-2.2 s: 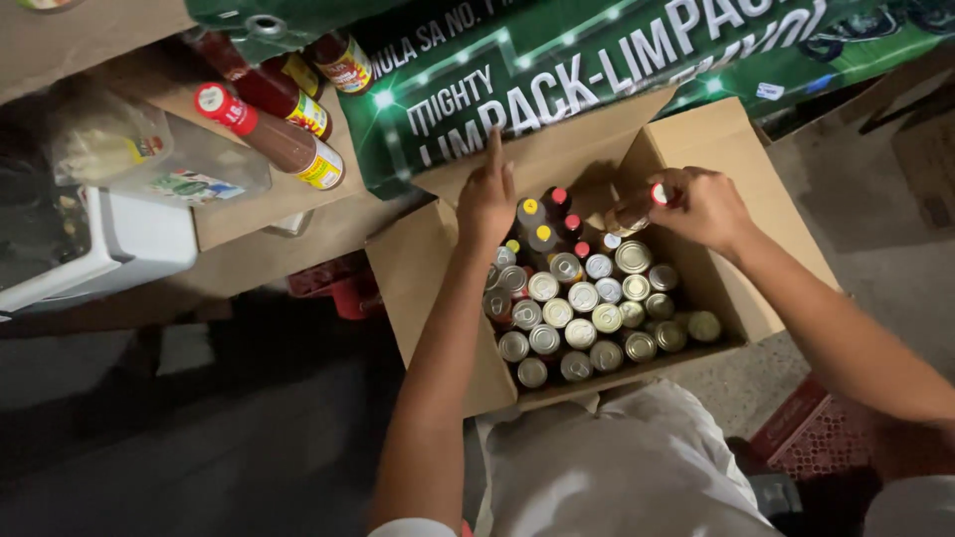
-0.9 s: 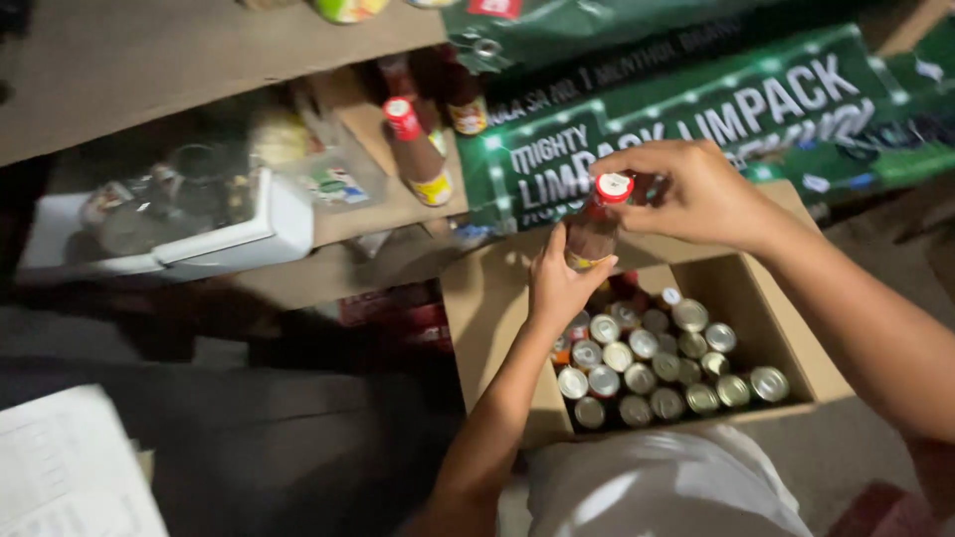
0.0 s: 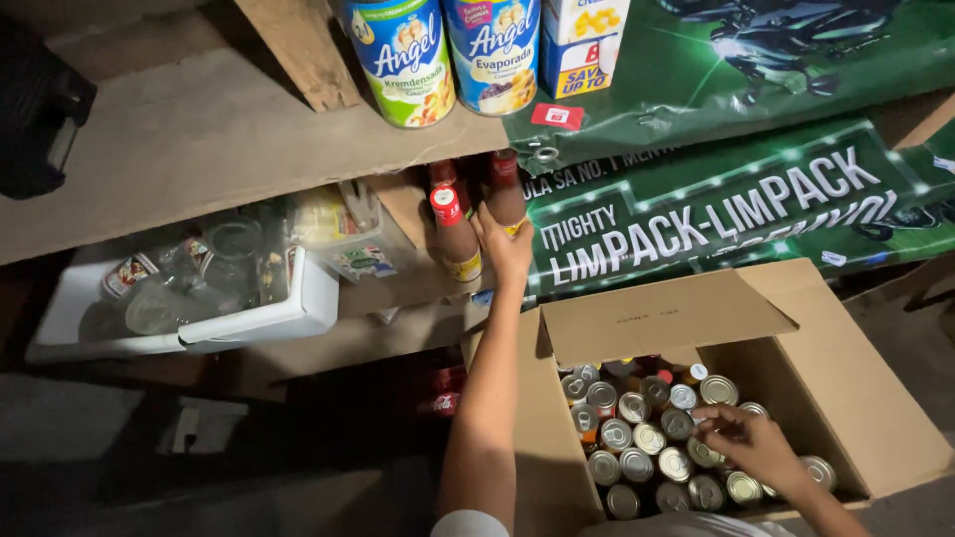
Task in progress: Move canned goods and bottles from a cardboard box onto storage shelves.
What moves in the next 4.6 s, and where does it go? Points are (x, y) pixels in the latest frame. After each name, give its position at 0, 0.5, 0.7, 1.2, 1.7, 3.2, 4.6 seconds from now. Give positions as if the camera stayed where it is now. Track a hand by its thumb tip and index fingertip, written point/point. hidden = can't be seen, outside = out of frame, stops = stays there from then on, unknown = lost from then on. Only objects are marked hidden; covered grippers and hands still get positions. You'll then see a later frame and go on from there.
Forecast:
brown sauce bottle with red cap: (506, 194) (502, 196) (500, 195) (495, 193) (501, 172) stops
sauce bottle with yellow neck and white cap: (694, 374) (694, 374) (694, 374) (694, 374) (694, 374) (702, 362) (698, 304)
open cardboard box: (694, 410) (694, 410) (694, 410) (694, 410) (694, 410) (735, 367) (707, 406)
left hand: (527, 220)/(483, 200) (519, 219)/(477, 200) (519, 218)/(476, 204) (511, 221)/(480, 215) (597, 339)/(584, 318) (630, 338)/(611, 308) (687, 348)/(649, 288)
right hand: (701, 432)/(696, 415) (684, 451)/(676, 436) (683, 450)/(675, 437) (694, 459)/(684, 441) (721, 436)/(712, 423) (719, 374)/(718, 364) (761, 290)/(725, 246)

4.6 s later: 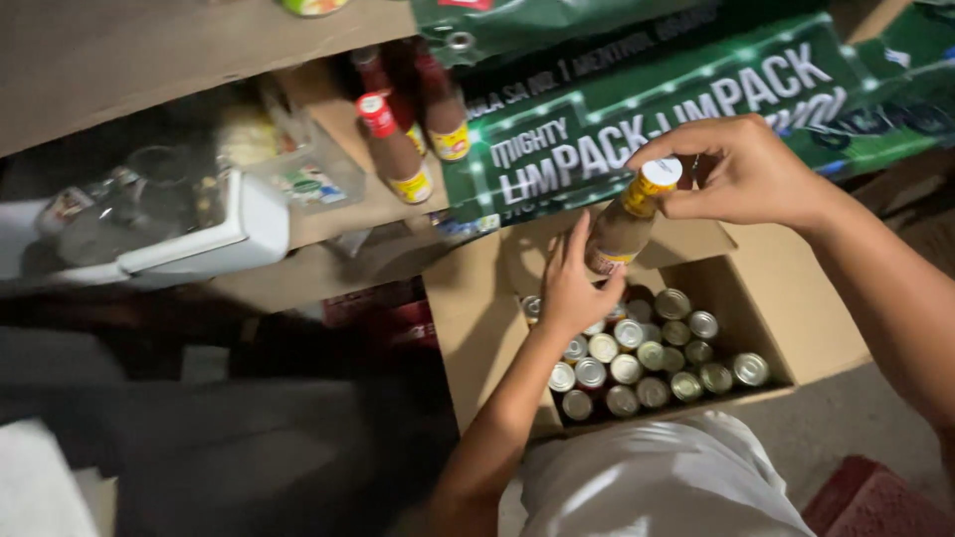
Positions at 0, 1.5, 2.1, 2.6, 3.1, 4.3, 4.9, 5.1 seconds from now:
sauce bottle with yellow neck and white cap: (625, 224) (458, 152) (460, 152) (457, 149) (483, 152) stops
yellow Argentina can: (671, 304) (671, 304) (671, 304) (671, 304) (671, 304) (671, 304) (683, 320) (680, 324)
open cardboard box: (642, 331) (642, 331) (642, 331) (642, 331) (642, 331) (724, 287) stops
left hand: (618, 267)/(584, 212) (484, 176)/(436, 162) (483, 178)/(439, 171) (483, 188)/(440, 177) (518, 286)/(501, 270) (547, 208)/(536, 182) (535, 230)/(519, 193) (538, 235)/(520, 196)
right hand: (669, 204)/(639, 163) (628, 355)/(614, 333) (625, 362)/(613, 345) (627, 362)/(617, 347) (622, 377)/(613, 360) (708, 361)/(696, 352) (685, 319)/(693, 315) (679, 321)/(685, 308)

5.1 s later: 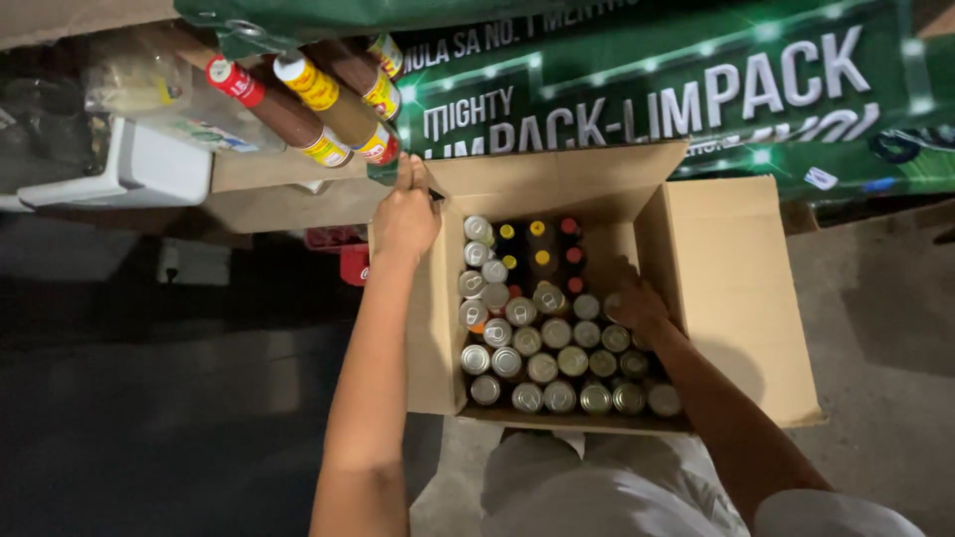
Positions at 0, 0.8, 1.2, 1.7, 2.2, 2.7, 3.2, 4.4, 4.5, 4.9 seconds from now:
yellow Argentina can: (618, 306) (620, 305) (620, 299) (615, 285) (587, 243) (516, 212) (486, 217) (439, 284) (453, 298) (440, 321)
open cardboard box: (582, 301) (576, 299) (568, 302) (552, 306) (551, 308) (531, 326) stops
left hand: (427, 203)/(411, 155) (435, 201)/(413, 153) (431, 194)/(412, 153) (431, 188)/(414, 149) (440, 181)/(432, 169) (458, 273)/(446, 234) (462, 247)/(441, 176) (419, 296)/(483, 249) (433, 302)/(504, 259) (423, 322)/(499, 272)
right hand: (607, 305)/(622, 292) (609, 313)/(612, 294) (605, 312)/(626, 279) (606, 296)/(644, 260) (600, 245)/(630, 200) (548, 196)/(516, 191) (525, 217)/(481, 220) (519, 247)/(521, 203) (501, 264)/(497, 210) (466, 289)/(460, 238)

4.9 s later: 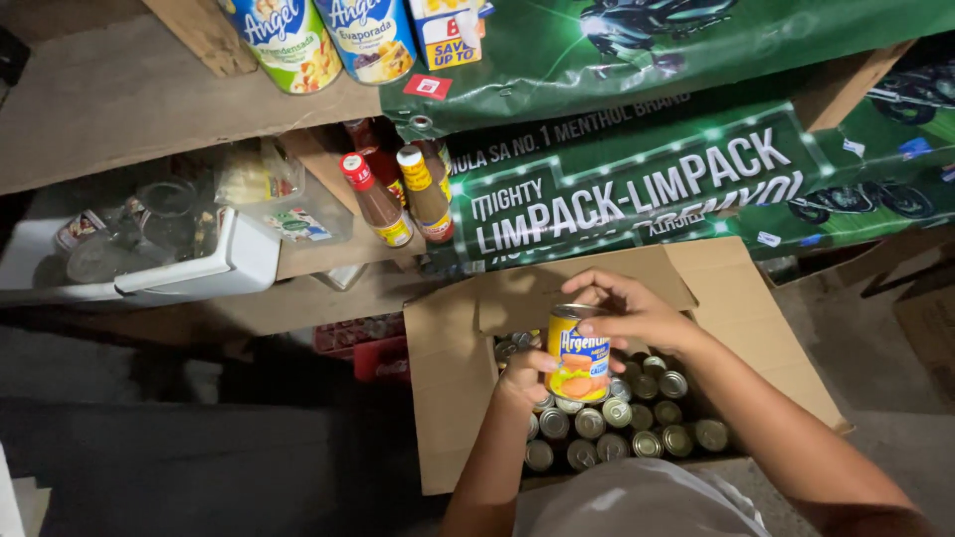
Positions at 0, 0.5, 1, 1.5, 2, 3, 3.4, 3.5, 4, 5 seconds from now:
yellow Argentina can: (579, 354) (582, 307) (557, 256) (500, 176) (502, 162) (496, 191) stops
left hand: (552, 363)/(606, 316) (577, 345)/(575, 292) (552, 340)/(541, 308) (485, 432)/(483, 433) (473, 457)/(484, 454) (506, 377)/(488, 353) (516, 356)/(504, 332) (507, 340)/(496, 316) (490, 296)/(482, 258) (494, 301)/(484, 263)
right hand: (585, 330)/(567, 291) (588, 307)/(593, 253) (568, 255)/(575, 200) (515, 166)/(518, 130) (511, 163)/(503, 149) (609, 252)/(610, 230) (733, 368)/(732, 357) (724, 381)/(721, 372) (615, 428)/(596, 400) (611, 410)/(600, 391)

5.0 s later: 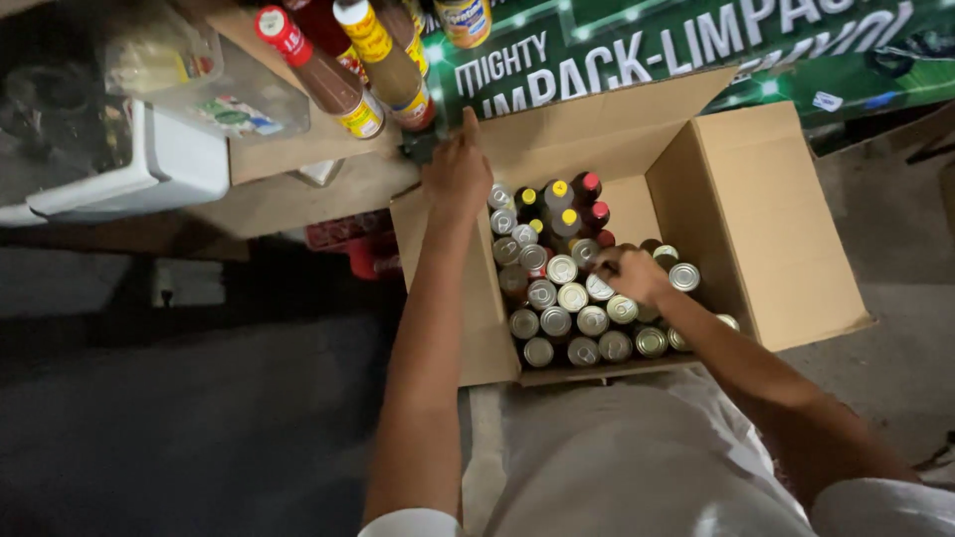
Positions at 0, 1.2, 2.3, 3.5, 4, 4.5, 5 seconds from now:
yellow Argentina can: (464, 19) (450, 6) (634, 212) (669, 207) stops
small dark bottle with red cap: (586, 186) (586, 186) (586, 186) (588, 186) (614, 159) outside outside
open cardboard box: (609, 251) (589, 265) (608, 261) (611, 257) (633, 260) (635, 258) (636, 252)
left hand: (478, 158)/(465, 109) (466, 159)/(455, 112) (457, 110)/(454, 97) (457, 97)/(454, 99) (476, 87)/(477, 87) (497, 75)/(492, 82) (517, 76)/(506, 77)
right hand: (606, 279)/(596, 261) outside (629, 236)/(644, 209) (583, 193)/(587, 169) (622, 164)/(629, 136) outside outside

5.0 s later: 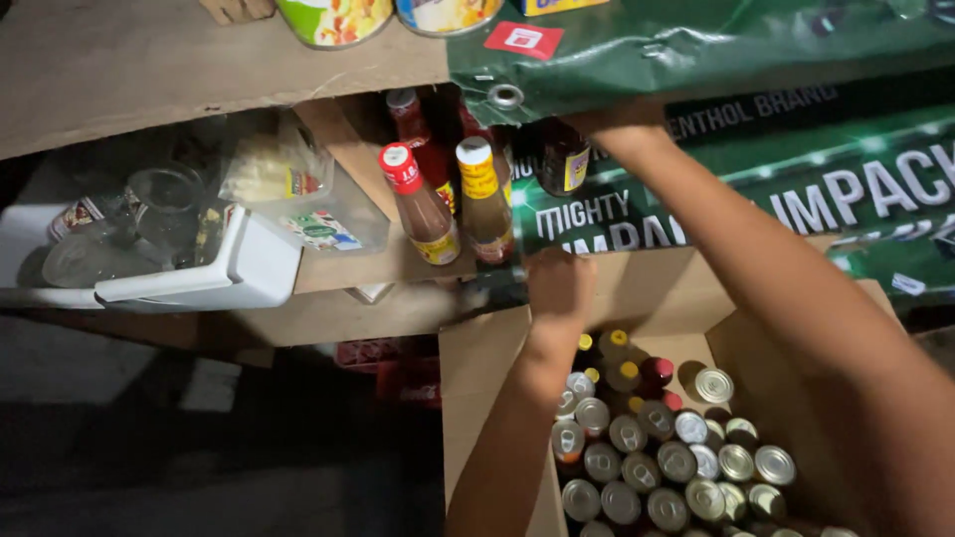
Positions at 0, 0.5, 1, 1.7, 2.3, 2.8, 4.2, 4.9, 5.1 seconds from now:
small dark bottle with red cap: (564, 157) (549, 147) (544, 156) (544, 156) (544, 156) (544, 156) hidden hidden hidden
small dark bottle with red cap: (657, 373) (657, 373) (657, 373) (659, 367) (663, 362) (699, 385) (550, 182) (537, 179) (537, 179)
open cardboard box: (679, 425) (676, 416) (694, 425) (700, 416) (686, 440) stops
left hand: (577, 267)/(567, 266) (564, 266)/(552, 249) (565, 264)/(558, 264) (556, 276)/(542, 263) (580, 342)/(590, 306) (640, 368)/(634, 324) (573, 213)/(519, 194) (587, 273)/(557, 246) (585, 337)/(576, 317)
right hand: (551, 101)/(564, 63) (544, 76)/(555, 47) (604, 150)/(615, 128) (670, 379)/(661, 360) (664, 372)/(653, 354) (714, 386)/(696, 349) (553, 161)/(551, 128) (575, 181)/(579, 144) (621, 240)/(617, 213)

